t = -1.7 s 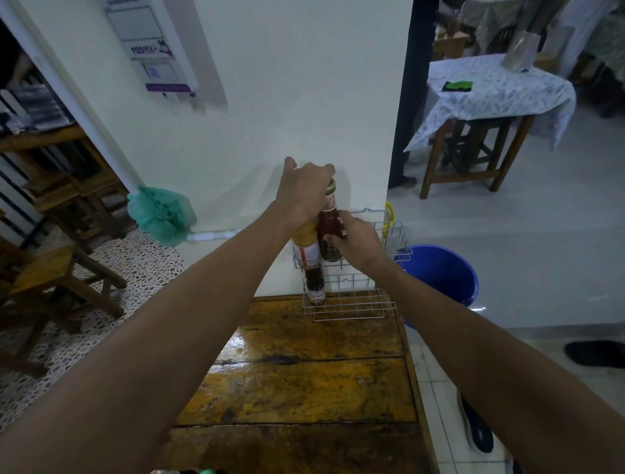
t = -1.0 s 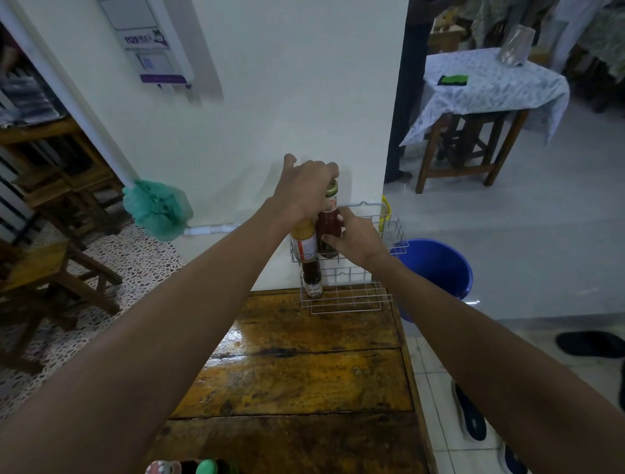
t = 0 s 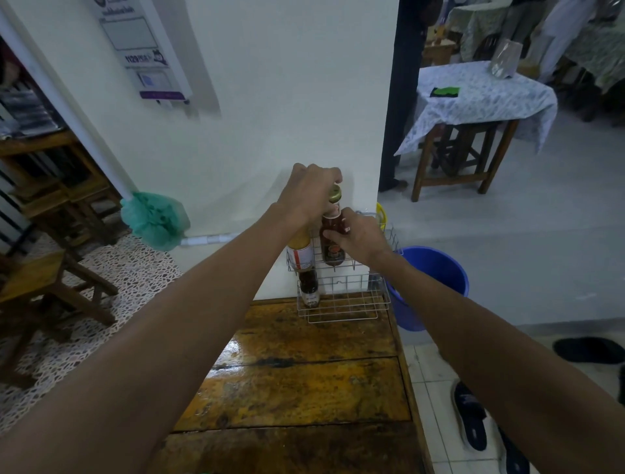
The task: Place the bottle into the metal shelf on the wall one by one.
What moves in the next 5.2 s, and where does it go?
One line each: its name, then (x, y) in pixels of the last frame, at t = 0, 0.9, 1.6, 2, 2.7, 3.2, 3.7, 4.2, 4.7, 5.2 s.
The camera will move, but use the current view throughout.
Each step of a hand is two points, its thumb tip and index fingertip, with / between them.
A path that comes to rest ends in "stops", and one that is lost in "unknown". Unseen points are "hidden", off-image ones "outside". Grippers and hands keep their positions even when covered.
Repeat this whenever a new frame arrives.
red sauce bottle with gold cap: (333, 231) (390, 224) stops
small dark bottle with yellow cap: hidden hidden hidden outside outside (272, 463) (332, 294) (329, 277) stops
left hand: (336, 210)/(336, 182) (397, 226)/(388, 204) (371, 282)/(352, 265) outside outside outside/(257, 459) (335, 295)/(328, 289) (325, 285)/(318, 277) (314, 339)/(311, 330) outside
right hand: (325, 232)/(340, 223) (387, 235)/(397, 224) (389, 281)/(415, 261) outside/(269, 431) outside (285, 468)/(276, 432) (338, 297)/(339, 283) (329, 287)/(332, 285) (326, 302)/(337, 297) outside/(221, 454)

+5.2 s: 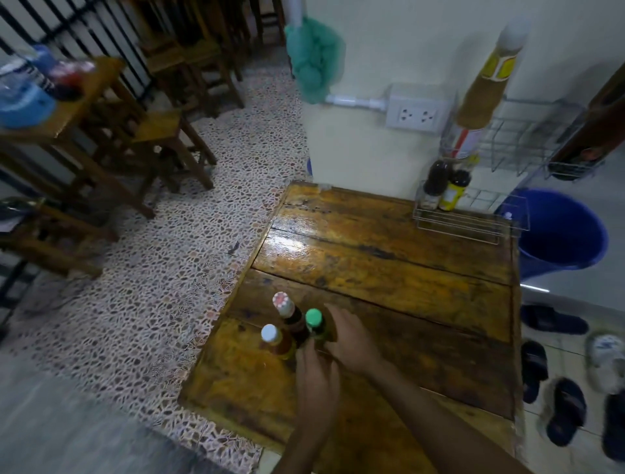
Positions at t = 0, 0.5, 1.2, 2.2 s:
small bottle with green cap: (318, 326) (365, 304) (489, 189) (476, 190)
left hand: (333, 359)/(318, 335) (367, 309)/(360, 291) (484, 199)/(472, 186) (373, 332)/(366, 324)
right hand: (320, 339)/(325, 303) (370, 308)/(370, 283) (479, 203)/(484, 200) (369, 297)/(378, 273)

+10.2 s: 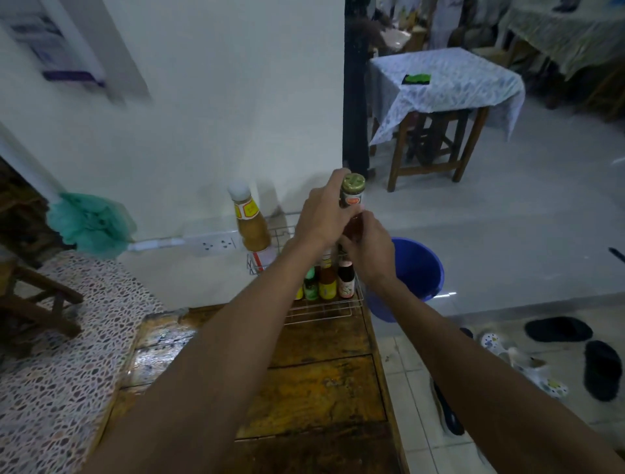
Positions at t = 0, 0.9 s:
red sauce bottle with gold cap: (353, 215) (289, 227)
left hand: (363, 206)/(352, 177) (287, 218)/(268, 190)
right hand: (336, 234)/(351, 218) (276, 258)/(293, 227)

